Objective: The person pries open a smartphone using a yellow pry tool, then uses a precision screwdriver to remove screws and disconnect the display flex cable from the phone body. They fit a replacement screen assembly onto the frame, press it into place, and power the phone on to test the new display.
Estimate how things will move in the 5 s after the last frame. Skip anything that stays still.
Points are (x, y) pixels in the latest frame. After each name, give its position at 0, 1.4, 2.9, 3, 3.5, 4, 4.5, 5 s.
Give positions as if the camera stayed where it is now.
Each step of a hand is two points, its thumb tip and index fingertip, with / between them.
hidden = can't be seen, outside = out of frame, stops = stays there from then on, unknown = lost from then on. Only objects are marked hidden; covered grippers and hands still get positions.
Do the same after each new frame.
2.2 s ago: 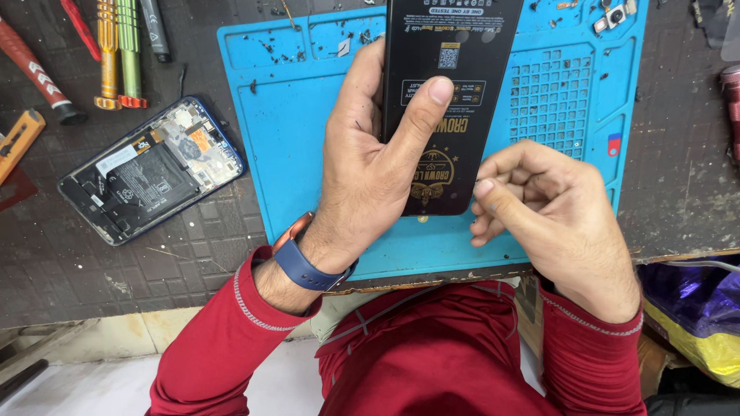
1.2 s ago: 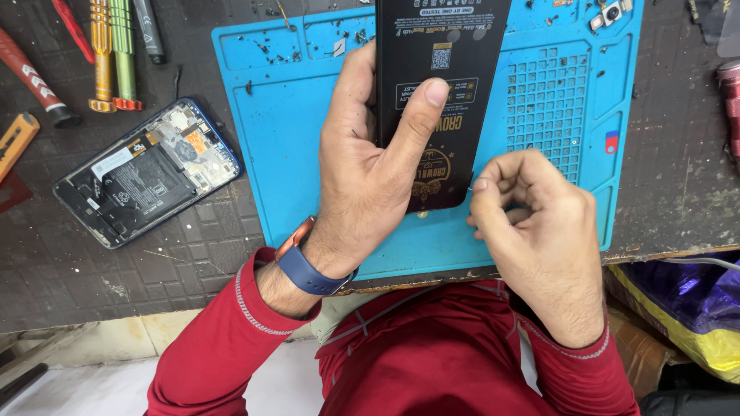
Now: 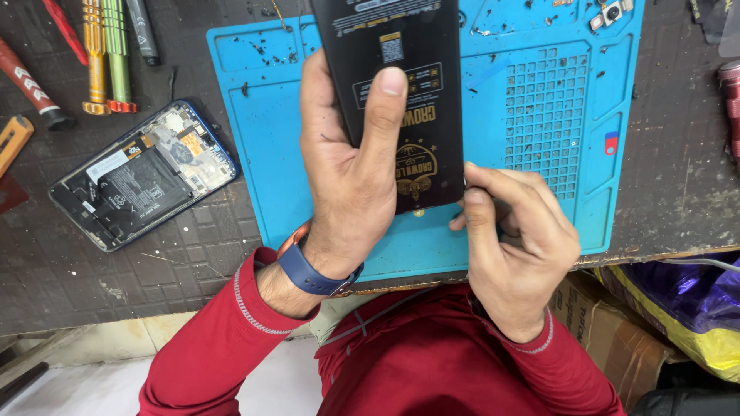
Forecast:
black smartphone with Crown LCD screen film: (400, 92) (366, 102) (453, 143) (437, 126) (393, 125) (420, 125) (461, 111) (466, 112)
left hand: (390, 85)/(379, 60) (348, 99)/(337, 54) (422, 148)/(456, 65) (407, 142)/(438, 46) (334, 93)/(427, 49) (434, 141)/(401, 44) (449, 126)/(405, 36) (432, 113)/(416, 45)
right hand: (473, 190)/(474, 167) (439, 226)/(477, 183) (559, 120)/(581, 131) (570, 118)/(596, 127) (516, 160)/(543, 146) (441, 194)/(468, 158) (496, 172)/(538, 113) (486, 175)/(531, 109)

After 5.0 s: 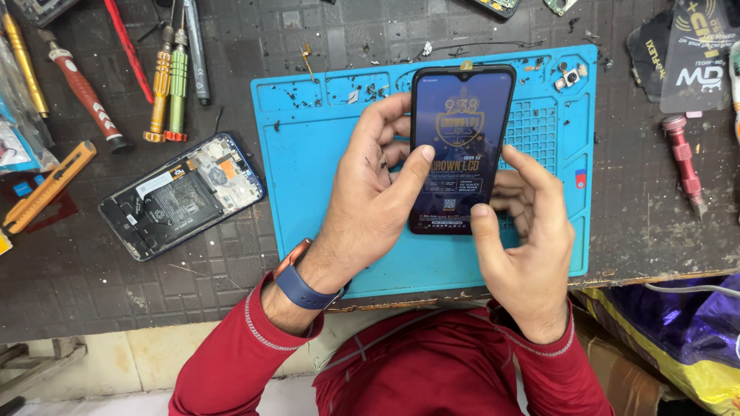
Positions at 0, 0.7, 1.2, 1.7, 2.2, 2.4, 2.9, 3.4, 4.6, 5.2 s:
black smartphone with Crown LCD screen film: (459, 150) (449, 162) (451, 163) (451, 164) (447, 166) (446, 166) (451, 165) (459, 161) (439, 178) (439, 179)
left hand: (429, 149)/(417, 95) (423, 159)/(435, 122) (424, 162)/(436, 123) (428, 157)/(435, 125) (429, 155)/(436, 122) (428, 156)/(434, 124) (430, 155)/(439, 126) (432, 141)/(431, 98) (459, 172)/(465, 131) (448, 217)/(465, 134)
right hand: (478, 205)/(513, 149) (483, 204)/(534, 130) (463, 229)/(507, 143) (445, 262)/(457, 223) (506, 213)/(533, 140) (471, 218)/(509, 166) (468, 204)/(497, 166) (490, 211)/(522, 182) (576, 217)/(584, 206) (566, 201)/(599, 183)

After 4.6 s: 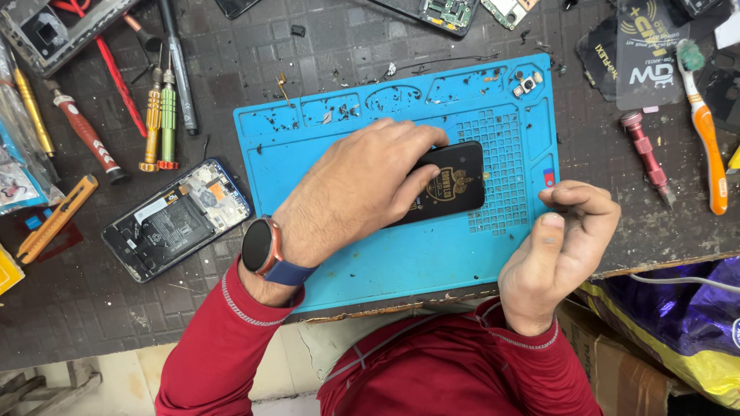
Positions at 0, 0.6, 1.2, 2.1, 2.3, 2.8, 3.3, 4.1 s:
left hand: (435, 179)/(438, 140) (430, 223)/(437, 143) (354, 181)/(374, 184) (17, 260)/(93, 288) (167, 282)/(201, 306) (350, 234)/(337, 233) (338, 229)/(325, 230) (112, 286)/(98, 273)
right hand: (552, 214)/(559, 203) (540, 200)/(568, 180) (739, 101)/(737, 80) (678, 103)/(671, 85) (674, 106)/(670, 95) (580, 153)/(576, 172) (671, 138)/(612, 150) (689, 130)/(632, 160)

